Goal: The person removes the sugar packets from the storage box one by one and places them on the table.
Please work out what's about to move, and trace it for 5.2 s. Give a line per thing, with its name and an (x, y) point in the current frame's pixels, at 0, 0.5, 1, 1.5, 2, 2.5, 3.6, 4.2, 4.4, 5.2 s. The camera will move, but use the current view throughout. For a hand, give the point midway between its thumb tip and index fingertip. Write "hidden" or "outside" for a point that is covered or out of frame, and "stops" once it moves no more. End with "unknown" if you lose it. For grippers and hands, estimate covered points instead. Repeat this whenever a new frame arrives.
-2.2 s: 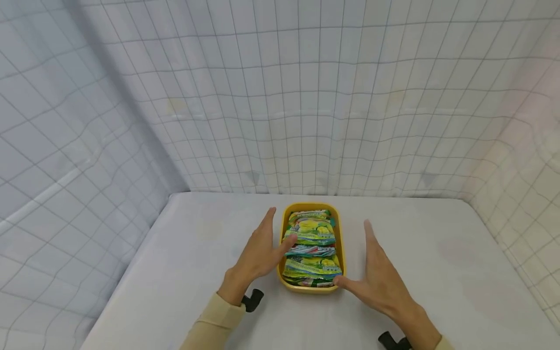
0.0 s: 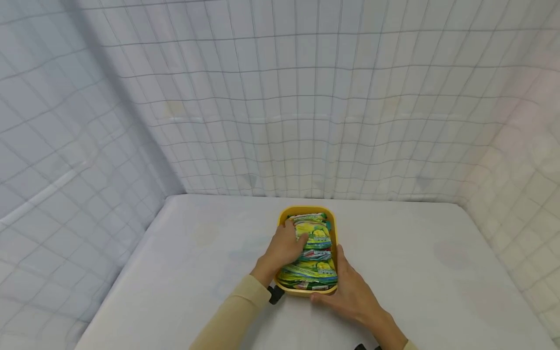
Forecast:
green and yellow Fox's candy packet: (312, 231) (314, 232) (314, 232) (313, 232) (307, 231) (286, 219) (250, 221) (258, 230) (260, 231) (260, 234)
left hand: (290, 227) (295, 228) (294, 227) (296, 225) (288, 226) (268, 219) (230, 220) (237, 227) stops

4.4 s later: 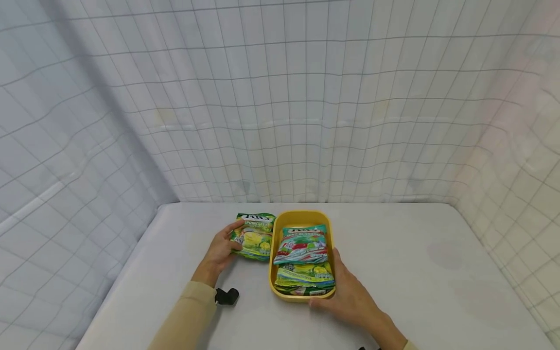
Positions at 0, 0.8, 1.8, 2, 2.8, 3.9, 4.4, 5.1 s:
left hand: (235, 234) (234, 234) (233, 219) (237, 217) (257, 218) (277, 231) (279, 235) (285, 237)

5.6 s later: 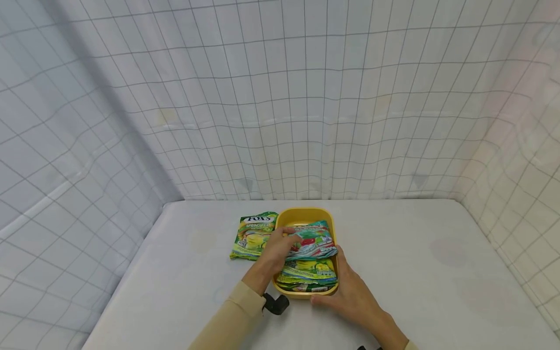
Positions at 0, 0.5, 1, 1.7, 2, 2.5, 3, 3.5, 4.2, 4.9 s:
teal Fox's candy packet: (311, 240) (309, 239) (310, 239) (309, 239) (309, 239) (304, 239) (300, 236) (293, 234) (281, 229) (262, 220)
left hand: (290, 234) (293, 231) (294, 234) (296, 233) (294, 234) (290, 234) (284, 232) (277, 231) (264, 225) (245, 218)

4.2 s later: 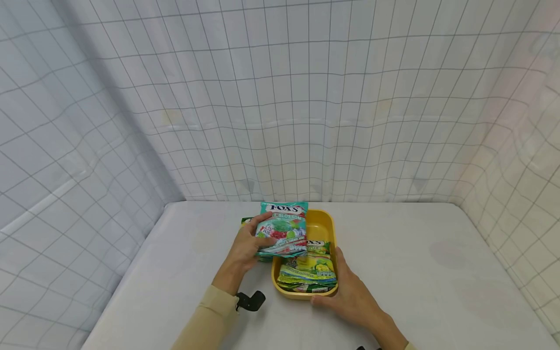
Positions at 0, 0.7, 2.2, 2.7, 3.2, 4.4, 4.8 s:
teal Fox's candy packet: (283, 229) (265, 218) (238, 205) (229, 209) (221, 212) (224, 224) (225, 223)
left hand: (266, 226) (247, 218) (216, 218) (208, 220) (202, 223) (200, 231) (202, 231)

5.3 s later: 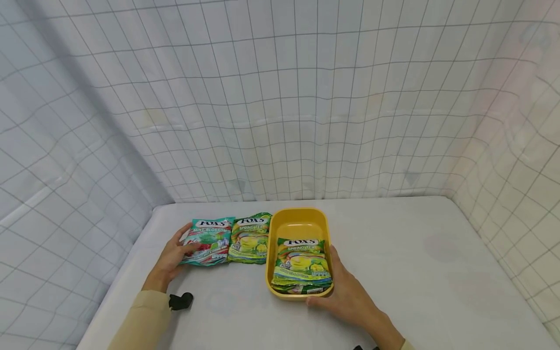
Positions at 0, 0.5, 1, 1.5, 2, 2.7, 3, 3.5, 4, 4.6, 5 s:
left hand: (188, 232) (176, 231) (178, 226) (188, 222) (203, 220) (217, 220) (224, 219) (231, 221) (242, 225) (254, 229) (262, 235)

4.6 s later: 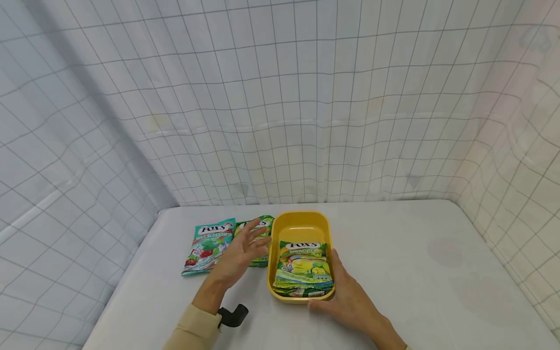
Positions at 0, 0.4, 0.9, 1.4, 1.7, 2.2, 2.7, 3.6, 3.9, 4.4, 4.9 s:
left hand: (256, 231) (264, 238) (270, 242) (276, 245) (278, 246) (281, 247) (282, 248) (288, 248) (291, 246) (289, 244) (287, 244)

